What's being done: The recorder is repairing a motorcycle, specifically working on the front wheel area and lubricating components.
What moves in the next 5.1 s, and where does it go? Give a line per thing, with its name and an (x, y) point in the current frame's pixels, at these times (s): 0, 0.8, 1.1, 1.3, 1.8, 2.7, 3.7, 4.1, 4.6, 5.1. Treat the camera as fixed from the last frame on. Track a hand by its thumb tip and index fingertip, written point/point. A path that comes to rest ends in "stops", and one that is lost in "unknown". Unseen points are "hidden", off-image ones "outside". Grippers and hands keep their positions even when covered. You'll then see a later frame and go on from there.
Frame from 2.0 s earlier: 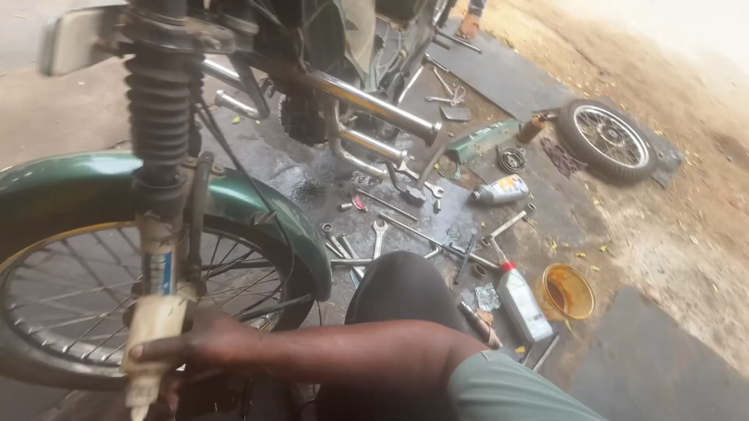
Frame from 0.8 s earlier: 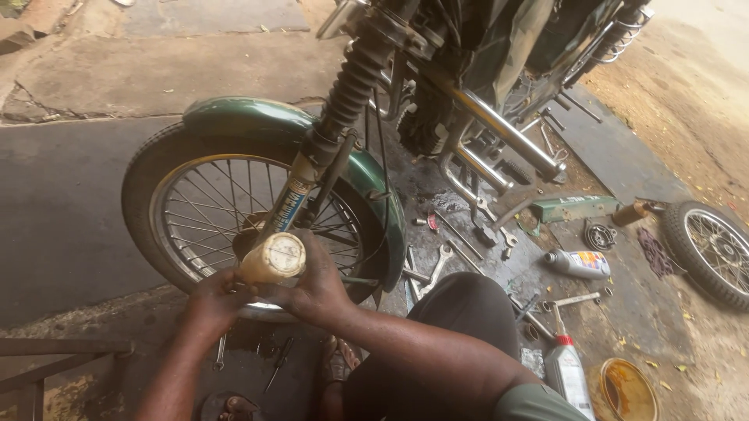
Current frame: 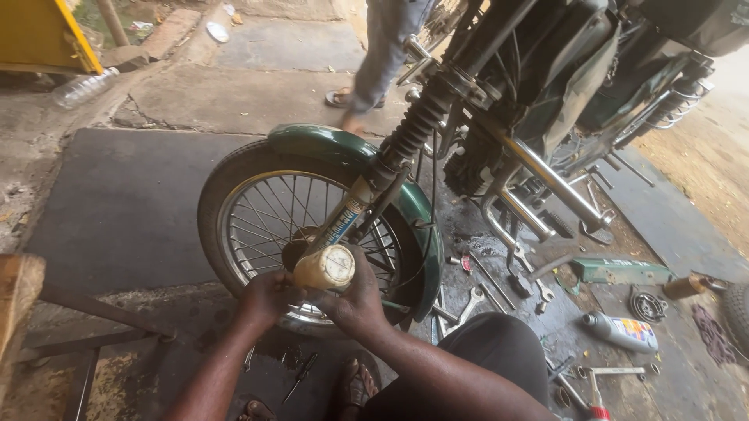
small cream plastic oil squeeze bottle: (324, 268) (324, 269) (330, 262) (341, 263) (287, 346) (328, 365) stops
white printed business card: hidden hidden hidden hidden hidden (153, 17) (260, 81) (317, 158) (326, 166) (330, 164)
left hand: (304, 292)/(301, 291) (306, 288)/(302, 287) (304, 287)/(307, 282) (302, 284)/(306, 277) (237, 255)/(242, 253) (232, 250)/(238, 250) (239, 252)/(245, 252) (252, 259)/(256, 260) (270, 274)/(270, 272) (282, 283)/(279, 282)
right hand: (300, 296)/(326, 247) (304, 293)/(329, 253) (313, 278)/(336, 248) (340, 260)/(343, 252) (286, 357)/(289, 345) (278, 296)/(282, 291) (280, 121)/(280, 129) (354, 184)/(348, 188) (370, 188)/(366, 190) (371, 186)/(366, 189)

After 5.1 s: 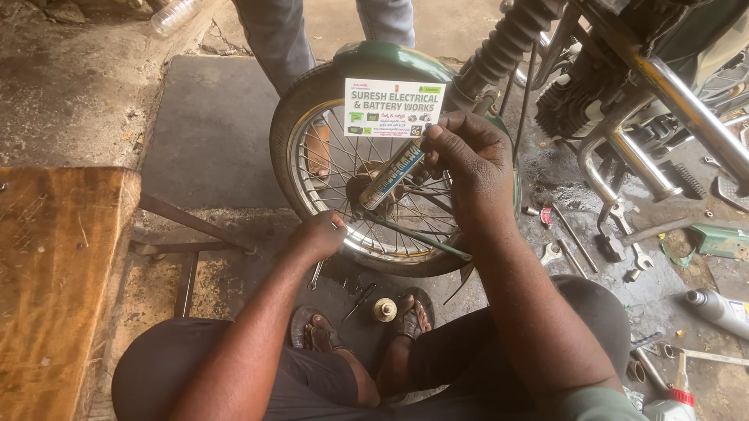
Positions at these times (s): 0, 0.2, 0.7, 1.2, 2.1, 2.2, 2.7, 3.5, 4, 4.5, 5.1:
white printed business card: (393, 109) (396, 108) (398, 107) (396, 108) (396, 109) (395, 108) (394, 105) (394, 111) (386, 114) (401, 121) (436, 104)
left hand: (343, 230)/(340, 230) (346, 236)/(342, 232) (344, 239)/(344, 235) (344, 244)/(345, 241) (341, 242)/(345, 241) (341, 242)/(345, 242) (341, 244)/(345, 245) (339, 247)/(343, 249) stops
right hand: (433, 131)/(429, 134) (433, 131)/(429, 134) (432, 129)/(429, 134) (430, 130)/(427, 134) (428, 131)/(425, 136) (428, 131)/(425, 135) (429, 130)/(426, 133) (426, 134)/(423, 136) (422, 138)/(425, 138) (415, 159)/(420, 171) (417, 151)/(437, 171)

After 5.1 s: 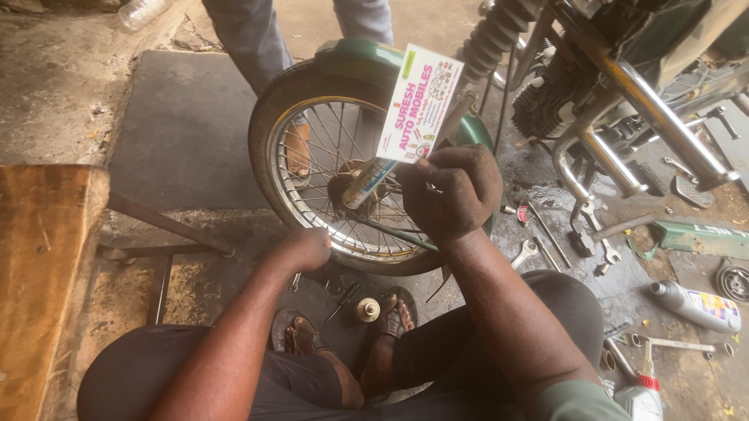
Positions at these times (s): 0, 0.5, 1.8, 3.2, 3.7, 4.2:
white printed business card: (419, 104) (493, 71) stops
right hand: (403, 152)/(423, 171) (471, 128)/(479, 148) stops

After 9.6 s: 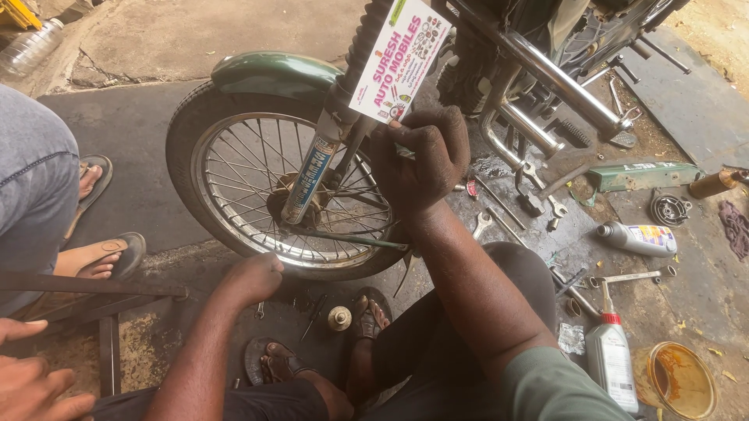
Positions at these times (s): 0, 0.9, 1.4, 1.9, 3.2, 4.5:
left hand: (273, 275)/(277, 268) (276, 272)/(278, 267) (274, 284)/(282, 277) (288, 285)/(283, 293) (290, 286)/(284, 284) (288, 287)/(279, 299)

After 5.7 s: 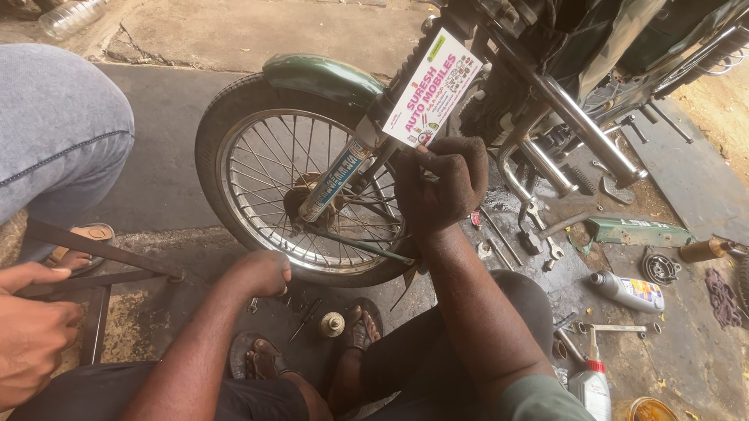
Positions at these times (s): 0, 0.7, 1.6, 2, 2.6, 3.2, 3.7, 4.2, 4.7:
white printed business card: (432, 89) (431, 88) (430, 87) (430, 86) (395, 71) (379, 73) stops
right hand: (412, 142)/(422, 161) (412, 139)/(422, 159) (408, 137)/(422, 158) (413, 140)/(422, 159) (414, 109)/(428, 108) (404, 107)/(419, 104) stops

